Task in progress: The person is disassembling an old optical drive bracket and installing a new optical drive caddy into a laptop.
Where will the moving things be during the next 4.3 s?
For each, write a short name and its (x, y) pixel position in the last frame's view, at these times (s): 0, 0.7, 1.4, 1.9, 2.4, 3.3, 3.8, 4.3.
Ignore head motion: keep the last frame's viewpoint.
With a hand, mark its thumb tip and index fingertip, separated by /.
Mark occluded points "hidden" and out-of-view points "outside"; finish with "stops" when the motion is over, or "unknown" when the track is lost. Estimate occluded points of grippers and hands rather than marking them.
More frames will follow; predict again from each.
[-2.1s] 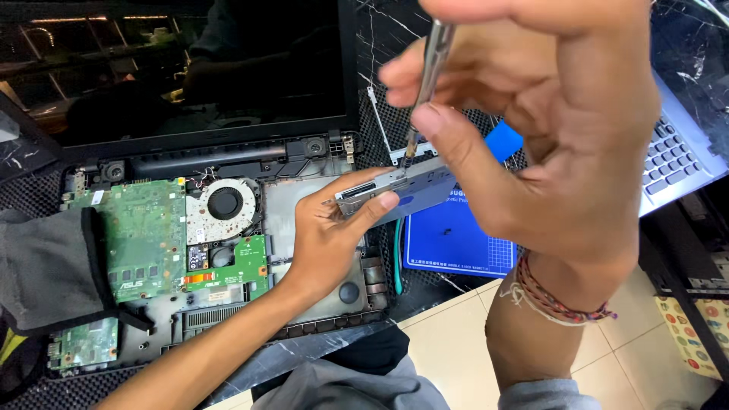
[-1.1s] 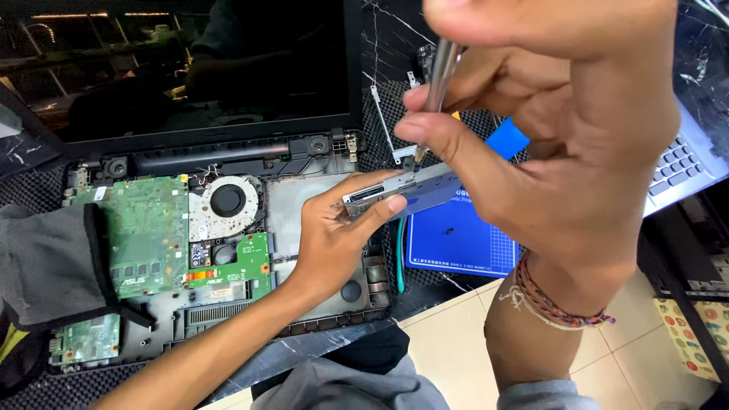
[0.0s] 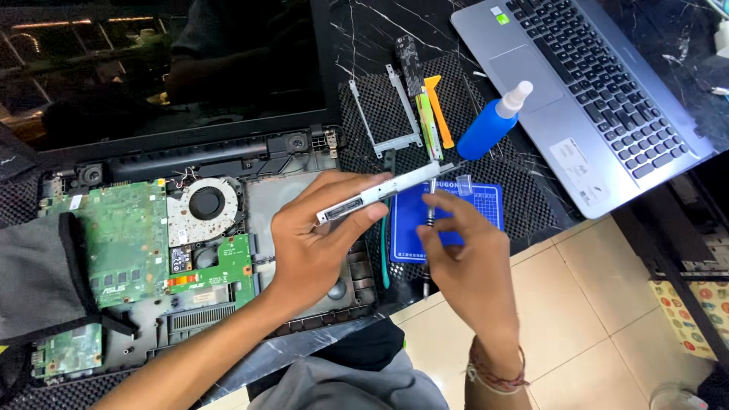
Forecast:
silver precision screwdriver: (429, 228) (397, 223) stops
silver optical drive with metal bracket: (382, 194) (391, 198) (452, 216) (432, 210) (385, 209) (379, 201) (383, 193) (382, 195)
left hand: (381, 208)/(379, 177) (389, 213)/(389, 186) (444, 233)/(449, 205) (428, 228)/(431, 199) (393, 224)/(391, 196) (385, 219)/(382, 186) (378, 208)/(378, 180) (378, 207)/(380, 180)
right hand: (421, 229)/(424, 199) (414, 219)/(416, 216) (492, 209)/(492, 210) (515, 199)/(511, 203) (399, 198)/(394, 191) (400, 189)/(386, 182) (455, 182)/(439, 166) (424, 231)/(424, 224)

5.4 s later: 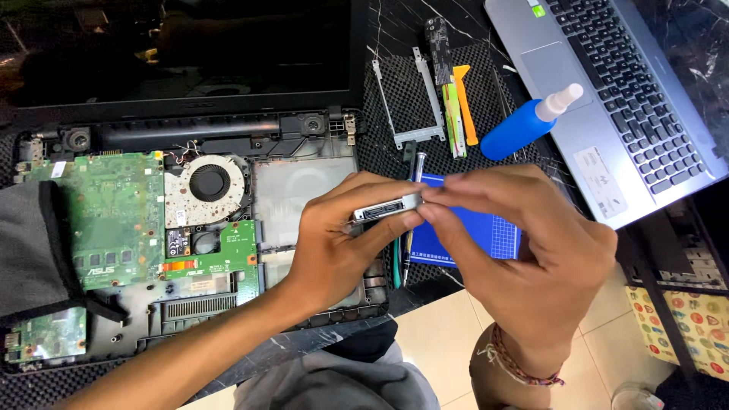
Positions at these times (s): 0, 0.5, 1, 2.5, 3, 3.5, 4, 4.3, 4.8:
silver precision screwdriver: (412, 221) (412, 221) (412, 221) (415, 221) (423, 230) (450, 230) (535, 178) (526, 70) (445, 61)
silver optical drive with metal bracket: (412, 203) (413, 198) (410, 197) (407, 189) (407, 190) (397, 184) stops
left hand: (417, 219)/(420, 188) (414, 215)/(417, 183) (416, 213)/(419, 181) (400, 204)/(401, 175) (398, 203)/(401, 175) (389, 194)/(390, 165) (391, 194)/(392, 164) (395, 201)/(394, 170) (393, 200)/(392, 173)
right hand: (427, 193)/(449, 184) (429, 186)/(446, 173) (433, 182)/(442, 175) (413, 231)/(422, 213) (422, 241)/(426, 216) (448, 236)/(432, 209) (517, 194)/(581, 141) (518, 69)/outside (440, 39)/outside

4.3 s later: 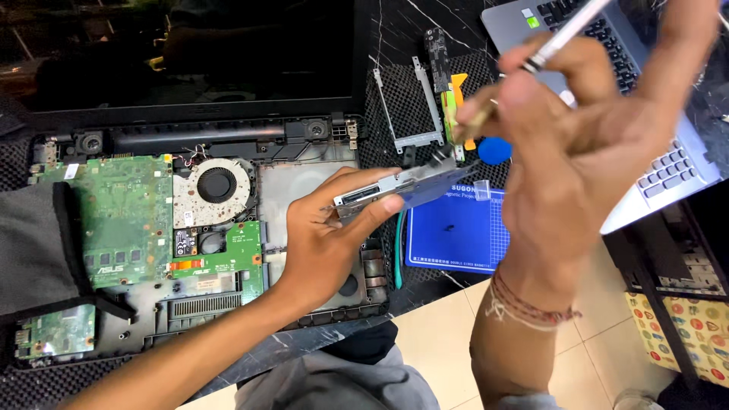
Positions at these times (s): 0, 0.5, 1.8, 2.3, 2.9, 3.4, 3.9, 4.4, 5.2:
silver precision screwdriver: (518, 77) (443, 69) (480, 78) (491, 83) (498, 85) (495, 87) (485, 82) (469, 85) (456, 80)
left hand: (396, 201)/(395, 172) (394, 200)/(393, 175) (391, 198)/(389, 174) (392, 186)/(380, 156) (380, 175)/(376, 169) (381, 176)/(380, 167) (389, 183)/(388, 174) stops
right hand: (509, 77)/outside (438, 49)/outside (466, 69)/outside (479, 69)/outside (453, 76)/outside (436, 74)/outside (431, 56)/outside (447, 80)/outside (432, 70)/outside

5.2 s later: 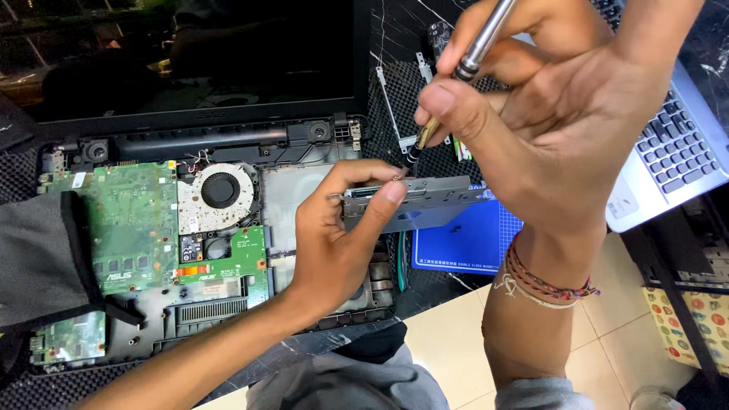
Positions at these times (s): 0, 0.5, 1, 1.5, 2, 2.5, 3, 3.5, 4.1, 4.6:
silver precision screwdriver: (459, 80) (466, 79) (463, 88) (442, 92) (430, 85) (490, 88) (484, 87) (475, 87) (463, 91) (456, 85)
left hand: (394, 187)/(395, 175) (394, 188)/(395, 178) (396, 189)/(397, 182) (398, 186)/(398, 182) (396, 186)/(397, 179) (374, 175)/(391, 164) (368, 173)/(391, 176) stops
right hand: (433, 70)/outside (385, 67)/outside (391, 74)/outside (395, 81)/(447, 2) (390, 88)/outside (389, 80)/outside (377, 68)/outside (380, 67)/outside (399, 78)/outside (425, 61)/outside

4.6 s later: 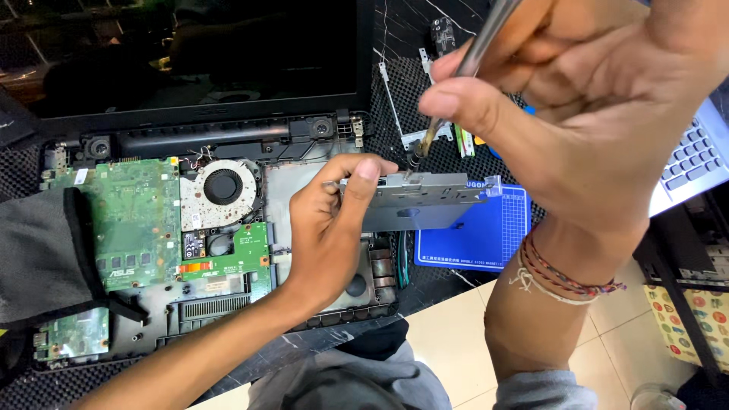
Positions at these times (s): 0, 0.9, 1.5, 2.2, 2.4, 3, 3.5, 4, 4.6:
silver precision screwdriver: (461, 80) (462, 84) (491, 86) (508, 96) (507, 100) (539, 112) (524, 95) (498, 86) (483, 82)
silver optical drive with metal bracket: (410, 199) (423, 213) (420, 206) (424, 213) (424, 212) (419, 205) (407, 189) (401, 183) (400, 185)
left hand: (367, 165)/(392, 172) (388, 190)/(411, 189) (416, 211)/(402, 184) (423, 216)/(415, 184) (422, 215)/(415, 186) (415, 207)/(408, 177) (405, 197)/(393, 165) (397, 186)/(388, 158) (397, 186)/(387, 157)
right hand: (429, 56)/outside (430, 48)/outside (467, 67)/outside (495, 87)/(586, 29) (482, 83)/(563, 30) (517, 100)/(589, 54) (541, 87)/(600, 52) (533, 79)/(578, 48) (543, 74)/(573, 51)

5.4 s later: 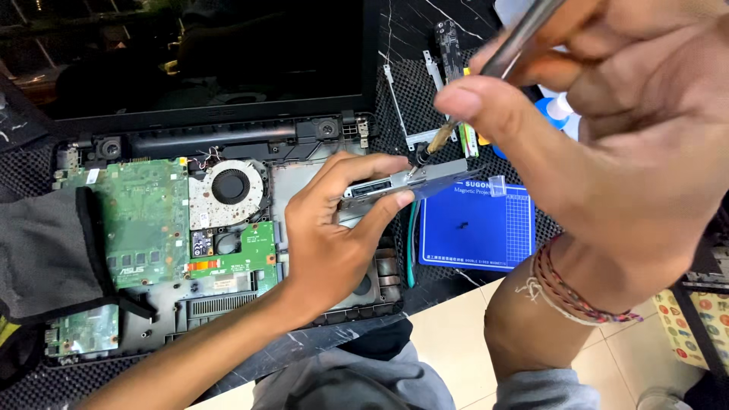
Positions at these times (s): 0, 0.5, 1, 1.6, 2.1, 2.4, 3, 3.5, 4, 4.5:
silver precision screwdriver: (490, 74) (489, 78) (531, 92) (461, 212) (430, 216) (430, 216) hidden hidden hidden hidden
silver optical drive with metal bracket: (408, 186) (405, 185) (403, 186) (383, 202) (387, 225) (381, 231) (363, 227) (320, 197) (348, 180) (341, 188)
left hand: (407, 192)/(400, 164) (405, 188)/(397, 162) (404, 193)/(393, 165) (382, 205)/(368, 199) (384, 233)/(368, 242) (379, 247)/(363, 252) (307, 240)/(301, 174) (280, 270)/(269, 222) (229, 253)/(223, 204) (218, 238)/(225, 210)
right hand: (557, 62)/(562, 52) (554, 58)/(549, 56) (553, 48)/(529, 45) (466, 224)/(457, 187) (426, 231)/(428, 216) (423, 227)/(412, 202) (421, 213)/(425, 193) (362, 187)/(376, 137) (382, 161)/(386, 132) (375, 173)/(374, 151)

